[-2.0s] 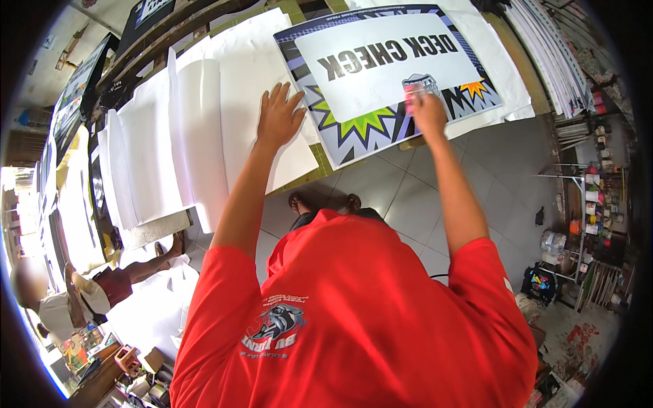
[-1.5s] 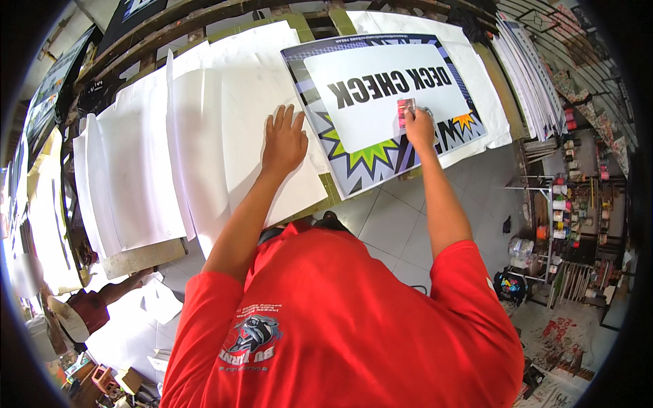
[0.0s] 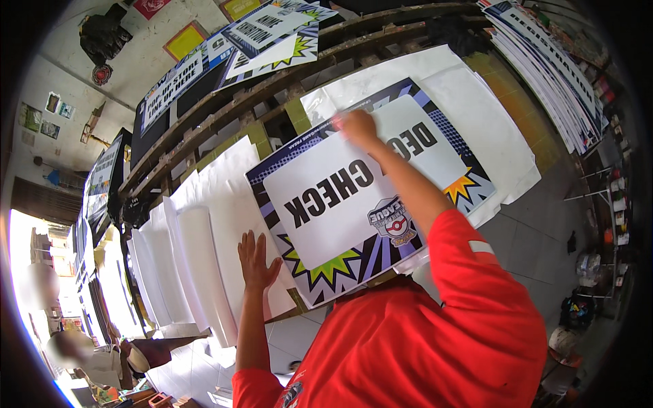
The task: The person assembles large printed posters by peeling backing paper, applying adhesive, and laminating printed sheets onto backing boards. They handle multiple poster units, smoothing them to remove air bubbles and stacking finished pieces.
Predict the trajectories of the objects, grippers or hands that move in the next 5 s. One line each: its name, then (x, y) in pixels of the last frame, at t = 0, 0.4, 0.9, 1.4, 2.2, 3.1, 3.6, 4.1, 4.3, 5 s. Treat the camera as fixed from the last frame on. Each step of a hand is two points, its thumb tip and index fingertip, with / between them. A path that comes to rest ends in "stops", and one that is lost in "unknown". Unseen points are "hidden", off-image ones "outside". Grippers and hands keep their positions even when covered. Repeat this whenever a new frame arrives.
Deck Check poster board: (365, 186) (365, 186) (370, 185) (371, 172) (362, 175) (364, 183) (365, 160) (375, 184) (373, 169) (424, 150)
small red squeegee card: (338, 122) (481, 106) (498, 139) (490, 152) (477, 149) (488, 142) (487, 135) (504, 153) (512, 161) (536, 192)
left hand: (279, 259)/(262, 236) (274, 257)/(260, 237) (306, 273)/(287, 259) (326, 272)/(300, 262) (306, 282)/(287, 278) (348, 283)/(352, 281) (351, 262)/(347, 262) (355, 270)/(342, 263) (359, 269)/(342, 260) (400, 257)/(378, 244)
right hand: (337, 122)/(339, 127) (481, 103)/(486, 110) (500, 137)/(504, 144) (488, 150)/(487, 151) (484, 145)/(476, 147) (489, 139)/(483, 143) (489, 131)/(476, 133) unknown

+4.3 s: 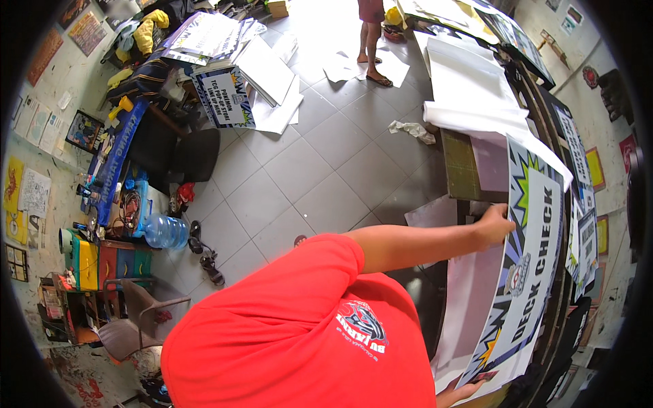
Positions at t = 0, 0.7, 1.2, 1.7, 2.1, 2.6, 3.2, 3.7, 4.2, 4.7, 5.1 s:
Deck Check poster board: (531, 267) (500, 320) (469, 327) (462, 330) (461, 331) (463, 338) (463, 341) (458, 342) (465, 356) (470, 346) hidden
small red squeegee card: (465, 394) outside outside outside outside outside outside outside outside outside hidden
curled white backing paper sheet: (485, 122) (485, 122) (493, 179) (494, 174) (496, 170) (496, 164) (497, 166) (496, 164) (494, 143) (509, 121) (496, 129)
left hand: (512, 225)/(516, 216) (500, 260)/(506, 248) (474, 189)/(470, 195) (478, 180)/(477, 182) (487, 194)/(487, 186) (500, 192)/(497, 194) (496, 218)/(496, 218) (500, 176)/(502, 179) (495, 121)/(497, 122) (499, 70)/(489, 80) (472, 111)/(446, 90)

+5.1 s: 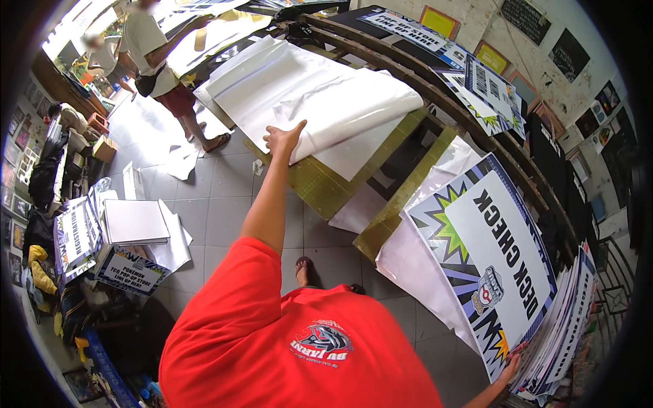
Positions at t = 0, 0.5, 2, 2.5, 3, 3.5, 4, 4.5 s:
Deck Check poster board: hidden hidden (491, 267) (492, 265) (489, 260) (484, 253) (477, 243) (439, 270)
small red squeegee card: hidden hidden (509, 367) (508, 366) (515, 360) (522, 353) (529, 346) (530, 276)
curled white backing paper sheet: (342, 110) (357, 116) (318, 56) (283, 22) outside (343, 106) (394, 81) (394, 81)
left hand: (307, 126)/(269, 129) (314, 120)/(294, 128) outside unknown

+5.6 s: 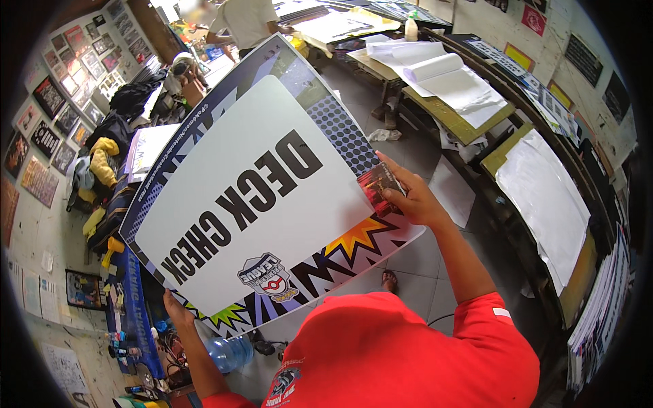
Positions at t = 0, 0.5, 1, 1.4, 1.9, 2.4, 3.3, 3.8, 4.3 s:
Deck Check poster board: (250, 209) (249, 232) (250, 303) (240, 289) (209, 237) (202, 204) (204, 179) (205, 184) (204, 190)
small red squeegee card: (380, 188) (395, 187) (434, 261) (410, 241) (373, 175) (366, 201) (325, 204) (270, 206) (263, 203)
left hand: (167, 288)/(173, 275) (178, 302)/(177, 294) (232, 308)/(229, 308) (218, 291)/(215, 292) (194, 245)/(192, 248) (187, 214)/(188, 209) (201, 181)/(202, 181) (199, 183)/(199, 176) (203, 191)/(204, 187)
right hand: (386, 193)/(380, 154) (397, 184)/(390, 175) (433, 256)/(429, 254) (409, 238)/(405, 238) (373, 171)/(370, 172) (365, 198)/(365, 198) (326, 200)/(328, 199) (268, 205)/(271, 207) (262, 201)/(265, 203)

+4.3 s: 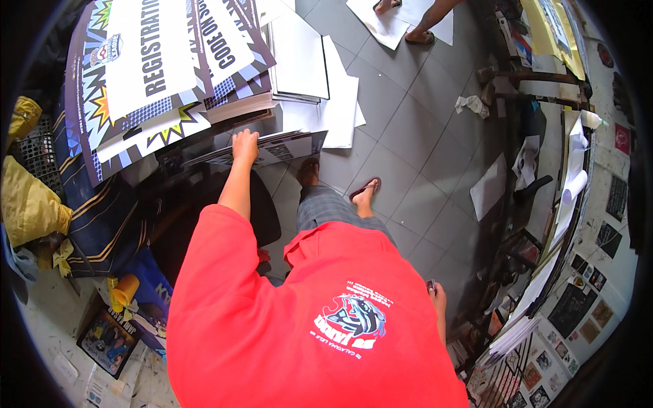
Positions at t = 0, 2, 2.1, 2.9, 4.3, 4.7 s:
Deck Check poster board: (260, 151) (254, 135) stops
small red squeegee card: (432, 288) (406, 276) (406, 274) (391, 291) (424, 337) (465, 362)
left hand: (252, 145)/(254, 136) (274, 162)/(254, 147) (280, 169)/(261, 154) (427, 209)/(428, 200) (467, 251)/(463, 245) (462, 277)/(457, 272)
right hand: (433, 288)/(431, 284) (407, 276)/(406, 272) (406, 274)/(405, 271) (392, 287)/(387, 287) (424, 336)/(422, 335) (464, 363)/(464, 365)

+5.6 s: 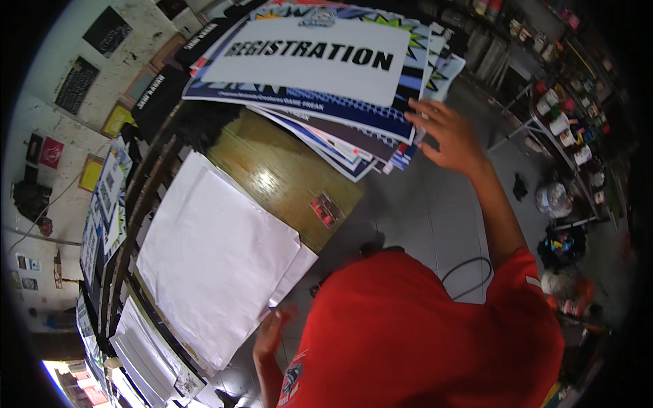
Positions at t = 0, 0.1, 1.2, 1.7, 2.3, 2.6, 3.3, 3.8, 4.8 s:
blue Registration printed sheet: (311, 55) (307, 52) (310, 67) (316, 71) (317, 80) (317, 82) (264, 124) (168, 217) (213, 240)
dark Registration poster board: (342, 135) (342, 135) (361, 143) (340, 155) (334, 148) (277, 170) (279, 210) (224, 282) (213, 306)
left hand: (281, 309)/(293, 306) (278, 280)/(280, 270) (392, 172)/(391, 144) (381, 224)/(351, 188) (294, 198)/(302, 189) (277, 252)/(284, 239) (280, 264)/(289, 254) (252, 291)/(250, 281) (238, 309)/(253, 295)
right hand: (424, 138)/(412, 119) (423, 129)/(409, 116) (424, 139)/(427, 134) (438, 140)/(436, 129) (467, 98)/(468, 96) (481, 68)/(481, 67) (419, 161)/(415, 156) (312, 207)/(293, 214) (273, 187)/(265, 183)

